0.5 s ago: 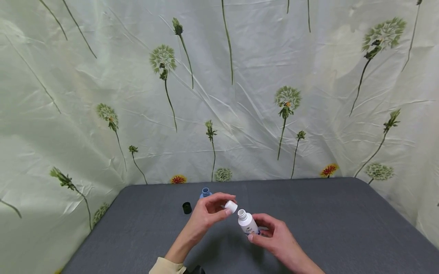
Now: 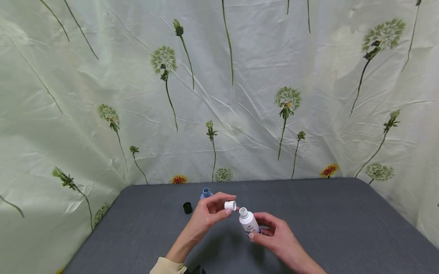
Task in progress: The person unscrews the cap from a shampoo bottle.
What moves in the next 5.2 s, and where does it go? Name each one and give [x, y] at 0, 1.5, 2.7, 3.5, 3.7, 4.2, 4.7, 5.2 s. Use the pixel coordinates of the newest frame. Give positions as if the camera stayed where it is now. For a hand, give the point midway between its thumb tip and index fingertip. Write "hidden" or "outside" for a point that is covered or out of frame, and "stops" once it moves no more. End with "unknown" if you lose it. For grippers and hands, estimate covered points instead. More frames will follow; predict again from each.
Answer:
white shampoo bottle: [249, 223] [256, 217] [281, 206] [289, 199] [290, 197] stops
white bottle cap: [230, 205] [235, 210] [249, 204] [262, 201] [263, 202] [268, 201] stops
left hand: [233, 206] [235, 211] [249, 208] [262, 204] [263, 205] [267, 204] stops
right hand: [246, 225] [254, 219] [279, 208] [287, 201] [289, 199] stops

